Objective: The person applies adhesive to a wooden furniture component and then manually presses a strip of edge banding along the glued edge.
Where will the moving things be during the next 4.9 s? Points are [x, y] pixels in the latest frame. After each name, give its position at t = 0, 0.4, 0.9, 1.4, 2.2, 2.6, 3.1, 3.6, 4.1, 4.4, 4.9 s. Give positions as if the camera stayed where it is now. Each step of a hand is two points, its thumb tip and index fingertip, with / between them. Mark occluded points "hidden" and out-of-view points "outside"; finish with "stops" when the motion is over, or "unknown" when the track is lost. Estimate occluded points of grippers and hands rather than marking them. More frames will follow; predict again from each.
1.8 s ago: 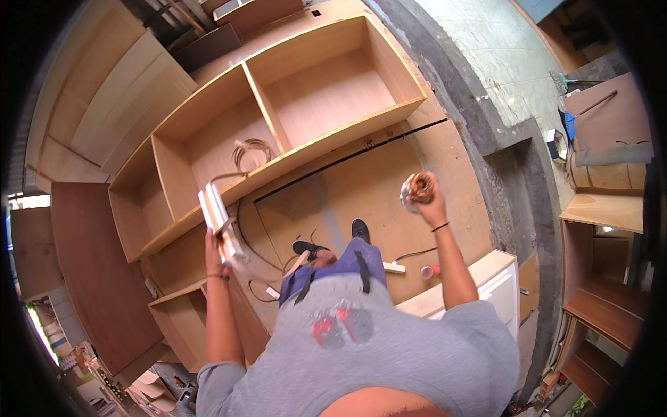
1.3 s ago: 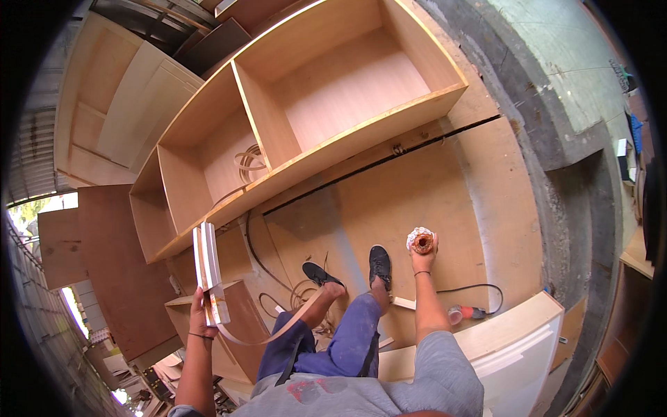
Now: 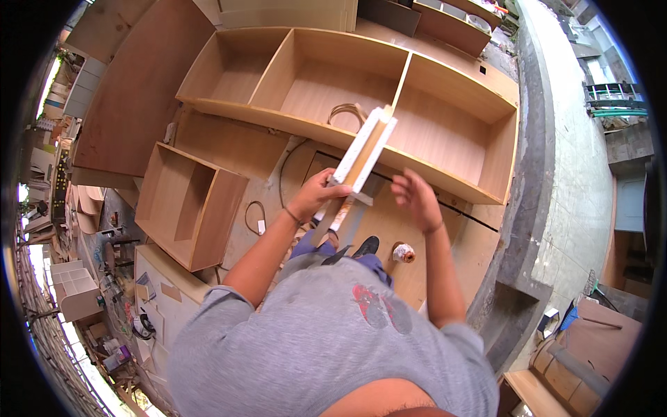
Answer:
white wooden gluing jig: [359, 163] [325, 150] [309, 118] [304, 85] [298, 75] [281, 89] [285, 71] stops
long tan edge banding strip: [363, 156] [332, 146] [313, 115] [306, 80] [299, 68] [297, 94] [291, 69] [300, 78] [290, 63] [298, 72] [295, 69]
left hand: [350, 189]/[349, 177] [269, 155]/[317, 159] [255, 146]/[300, 156] [298, 100]/[299, 106] [287, 89]/[292, 99] [268, 115]/[269, 123] [272, 91]/[282, 100] [274, 98]/[278, 110] [270, 87]/[280, 100] [276, 90]/[287, 98] [277, 83]/[284, 94]
right hand: [415, 176]/[403, 170] [352, 124]/[341, 122] [331, 97]/[329, 93] [319, 66]/[320, 63] [329, 28]/[310, 30] [359, 12]/[350, 11] [334, 30]/[304, 37] [348, 13]/[333, 14] [322, 23]/[302, 24] [336, 13]/[321, 16] [326, 19]/[306, 24]

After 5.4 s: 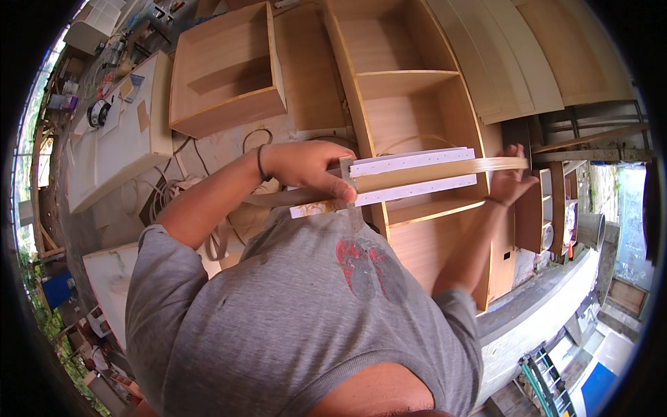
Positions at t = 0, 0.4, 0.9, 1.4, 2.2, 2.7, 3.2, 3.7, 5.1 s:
white wooden gluing jig: [391, 179] [412, 173] [404, 168] [412, 178] [447, 162] [479, 167] [455, 156] [439, 168] [418, 160]
long tan edge banding strip: [406, 176] [429, 167] [424, 161] [432, 171] [450, 161] [483, 167] [465, 155] [450, 166] [430, 154]
left hand: [352, 201]/[352, 182] [387, 183]/[380, 177] [367, 184]/[372, 173] [376, 194]/[385, 181] [306, 158]/[295, 154] [264, 171]/[253, 170] [430, 169]/[425, 155] [410, 179]/[403, 174] [387, 170]/[385, 162]
right hand: [535, 175]/[523, 152] [505, 170]/[494, 150] [522, 169]/[506, 134] [545, 174]/[538, 151] [524, 165]/[513, 149] [550, 174]/[542, 157] [535, 151]/[527, 128] [537, 163]/[529, 144] [524, 153]/[516, 135]

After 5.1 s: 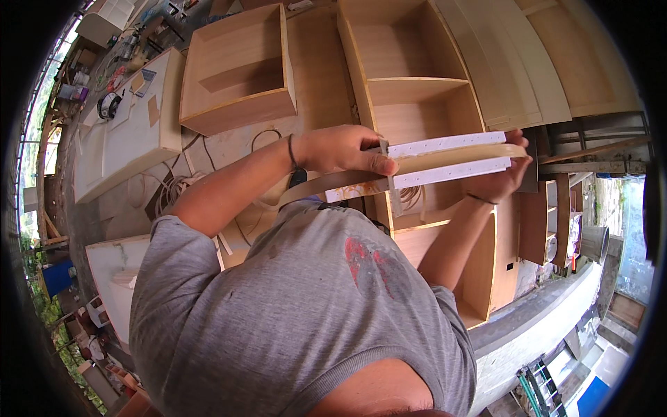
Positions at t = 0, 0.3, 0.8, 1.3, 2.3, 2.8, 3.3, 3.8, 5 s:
white wooden gluing jig: [425, 165] [406, 165] [415, 172] [420, 163] [439, 151] [467, 138] [478, 151] [462, 167] [401, 168]
long tan edge banding strip: [438, 160] [422, 159] [435, 166] [438, 158] [449, 146] [476, 137] [488, 146] [469, 167] [419, 162]
left hand: [395, 174]/[393, 166] [375, 172]/[372, 167] [386, 174]/[383, 171] [391, 165]/[386, 163] [418, 146]/[404, 146] [360, 173]/[368, 164] [254, 142]/[265, 129] [293, 131]/[290, 115] [374, 169]/[369, 173]
right hand: [529, 161]/[522, 143] [539, 161]/[522, 137] [559, 176]/[553, 156] [563, 171]/[553, 148] [514, 144]/[507, 129] [541, 156]/[536, 142] [544, 169]/[539, 157] [543, 157]/[536, 139] [516, 166]/[497, 138]

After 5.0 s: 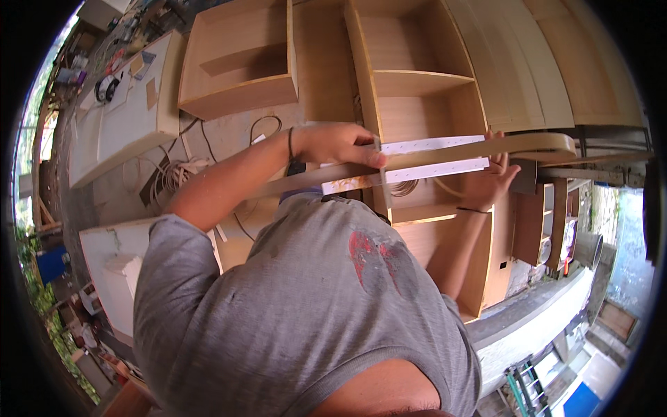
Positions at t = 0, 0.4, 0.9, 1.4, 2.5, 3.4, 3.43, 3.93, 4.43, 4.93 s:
white wooden gluing jig: [412, 163] [440, 174] [418, 177] [425, 190] [442, 155] [454, 162] [454, 163] [466, 144] [438, 157] [444, 163]
long tan edge banding strip: [427, 157] [456, 170] [432, 174] [440, 190] [450, 152] [461, 163] [463, 163] [466, 143] [447, 156] [455, 161]
left hand: [386, 163]/[377, 166] [417, 183]/[400, 169] [381, 192]/[373, 172] [383, 205]/[375, 186] [349, 154]/[346, 150] [293, 160]/[281, 134] [308, 168]/[299, 137] [333, 190]/[347, 195] [330, 138]/[323, 127] [420, 164]/[413, 161]
right hand: [520, 167]/[503, 138] [528, 172]/[524, 156] [547, 168]/[534, 138] [562, 191]/[557, 172] [523, 156]/[512, 145] [528, 174]/[521, 162] [528, 173]/[521, 161] [534, 174]/[526, 159] [527, 161]/[515, 144] [525, 166]/[517, 151]

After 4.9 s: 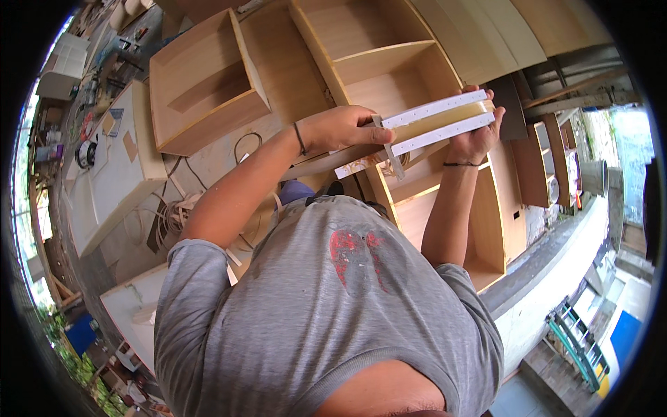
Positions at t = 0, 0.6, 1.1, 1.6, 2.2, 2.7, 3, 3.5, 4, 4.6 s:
white wooden gluing jig: [419, 130] [371, 143] [407, 144] [389, 155] [385, 141] [383, 123] [394, 120] [402, 117] [404, 111] [371, 121]
long tan edge banding strip: [429, 124] [383, 133] [429, 129] [406, 148] [388, 142] [377, 137] [380, 137] [380, 136] [378, 138] [341, 152]
left hand: [392, 138]/[387, 137] [335, 159]/[335, 156] [384, 149]/[369, 153] [349, 179]/[342, 163] [340, 189]/[335, 171] [298, 215]/[295, 199] [272, 233]/[269, 216] [242, 241]/[238, 234] [242, 222]/[235, 216] [289, 122]/[304, 129]
right hand: [504, 109]/[490, 96] [530, 106]/[505, 82] [523, 103]/[511, 88] [515, 117]/[484, 84] [442, 123]/[404, 107] [433, 107]/[396, 96] [437, 105]/[406, 95] [445, 105]/[416, 93] [445, 99]/[419, 83] [430, 101]/[394, 84]

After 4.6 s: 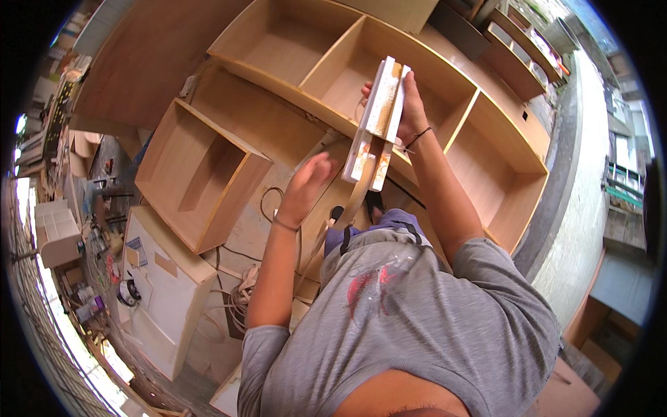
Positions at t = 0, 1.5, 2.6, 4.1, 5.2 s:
white wooden gluing jig: [378, 120] [403, 163] [370, 162] [364, 152] [372, 155]
long tan edge banding strip: [371, 162] [405, 160] [371, 159] [359, 181] [367, 190]
amber glue bottle with white wrapping: hidden [403, 276] [421, 268] [416, 238] [429, 225]
left hand: [319, 163]/[330, 161] [395, 185]/[391, 182] [364, 174]/[359, 176] [351, 136]/[368, 156] [365, 143]/[378, 168]
right hand: [414, 75]/[375, 77] [375, 282]/[371, 285] [413, 267]/[421, 271] [416, 251]/[419, 187] [430, 239]/[430, 174]

